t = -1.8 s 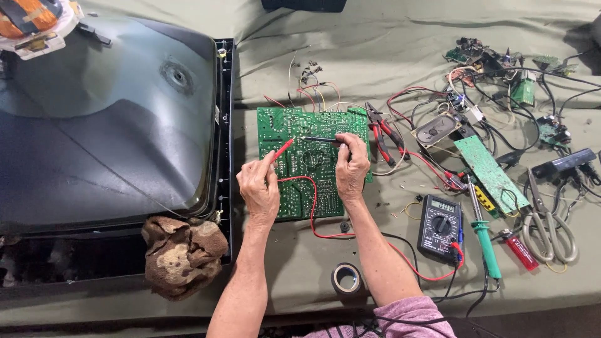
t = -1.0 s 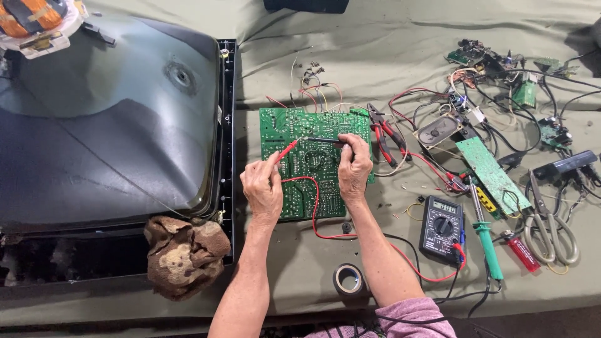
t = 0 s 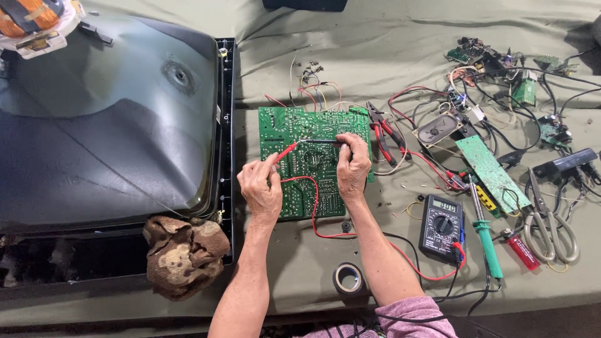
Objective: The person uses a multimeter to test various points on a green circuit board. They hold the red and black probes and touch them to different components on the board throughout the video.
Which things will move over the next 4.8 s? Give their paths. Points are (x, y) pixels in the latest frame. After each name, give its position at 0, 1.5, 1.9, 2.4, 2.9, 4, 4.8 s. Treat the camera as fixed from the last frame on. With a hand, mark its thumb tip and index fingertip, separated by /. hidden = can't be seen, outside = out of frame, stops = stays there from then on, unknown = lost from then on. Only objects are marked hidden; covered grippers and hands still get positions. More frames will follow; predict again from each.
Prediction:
right hand: (345, 145)/(337, 138) (348, 145)/(340, 138) (347, 145)/(339, 139) (347, 145)/(339, 138) (344, 146)/(336, 139) (348, 145)/(340, 139) (357, 142)/(349, 135)

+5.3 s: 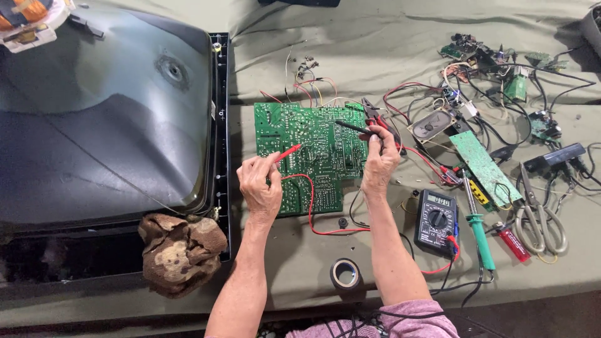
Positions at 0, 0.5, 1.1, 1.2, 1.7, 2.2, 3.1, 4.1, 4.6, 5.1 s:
red multimeter probe: (286, 153) (294, 152) (300, 153) (302, 153) (310, 152) (312, 152) (308, 154) (309, 155) stops
black multimeter probe: (355, 128) (362, 133) (354, 142) (354, 142) (355, 143) (350, 144) stops
left hand: (272, 165)/(280, 155) (279, 167)/(288, 155) (286, 165)/(294, 154) (288, 165)/(296, 154) (297, 163)/(303, 153) (296, 164)/(302, 156) (296, 164)/(302, 155) (297, 165)/(303, 156) stops
right hand: (374, 136)/(371, 126) (382, 140)/(378, 137) (374, 142)/(368, 142) stops

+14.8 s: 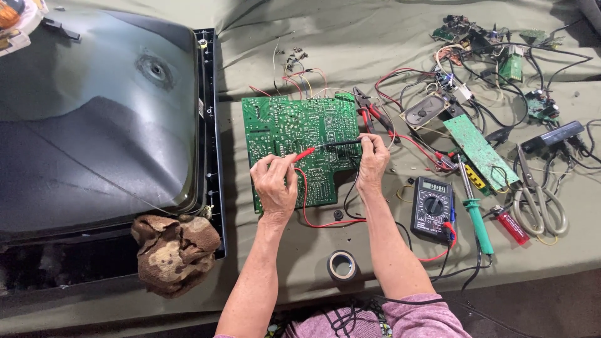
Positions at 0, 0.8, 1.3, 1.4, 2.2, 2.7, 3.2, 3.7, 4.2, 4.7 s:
red multimeter probe: (302, 155) (303, 156) (302, 157) (302, 157) (296, 152) (305, 173) (299, 191) (301, 194) (303, 191) (306, 190)
black multimeter probe: (343, 143) (344, 144) (342, 145) (342, 145) (356, 136) (373, 143) (349, 176) (347, 183) stops
left hand: (290, 164)/(297, 155) (289, 165)/(297, 156) (289, 166)/(296, 157) (288, 166)/(295, 157) (284, 163)/(289, 154) (292, 186)/(296, 177) (291, 202)/(290, 195) (292, 204)/(293, 196) (293, 201)/(296, 193) (296, 201)/(299, 192)
right hand: (364, 138)/(359, 138) (363, 139)/(358, 140) (362, 139)/(357, 140) (362, 139)/(357, 140) (375, 137)/(371, 134) (386, 157)/(387, 150) (369, 187)/(365, 176) (368, 192)/(359, 184) stops

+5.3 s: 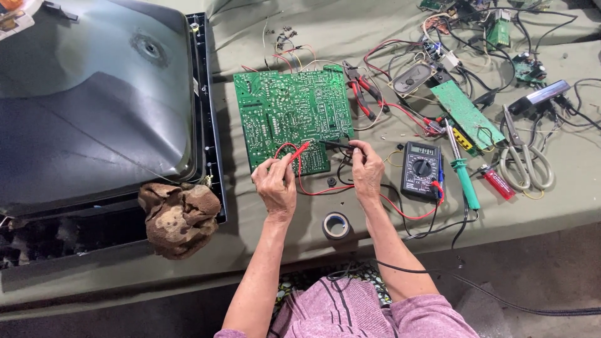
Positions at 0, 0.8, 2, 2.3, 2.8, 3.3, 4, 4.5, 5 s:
red multimeter probe: (298, 152) (296, 152) (294, 153) (291, 156) (288, 153) (278, 153) (250, 123) (255, 116) (254, 147)
black multimeter probe: (338, 145) (337, 144) (334, 145) (333, 146) (331, 143) (330, 139) (339, 93) (332, 95) (338, 128)
large green circuit board: (294, 120) (294, 120) (294, 120) (294, 120) (294, 120) (294, 120) (294, 120) (291, 121) (296, 150)
left hand: (288, 163)/(291, 154) (287, 165)/(290, 155) (283, 165)/(287, 156) (282, 168)/(284, 157) (279, 167)/(280, 156) (269, 166)/(271, 156) (237, 137)/(240, 132) (238, 132)/(242, 125) (240, 162)/(245, 155)
right hand: (359, 150)/(350, 143) (357, 151)/(349, 142) (352, 152)/(346, 143) (347, 154)/(344, 143) (346, 152)/(341, 145) (346, 145)/(342, 139) (352, 104)/(348, 98) (347, 103)/(343, 96) (355, 134)/(348, 127)

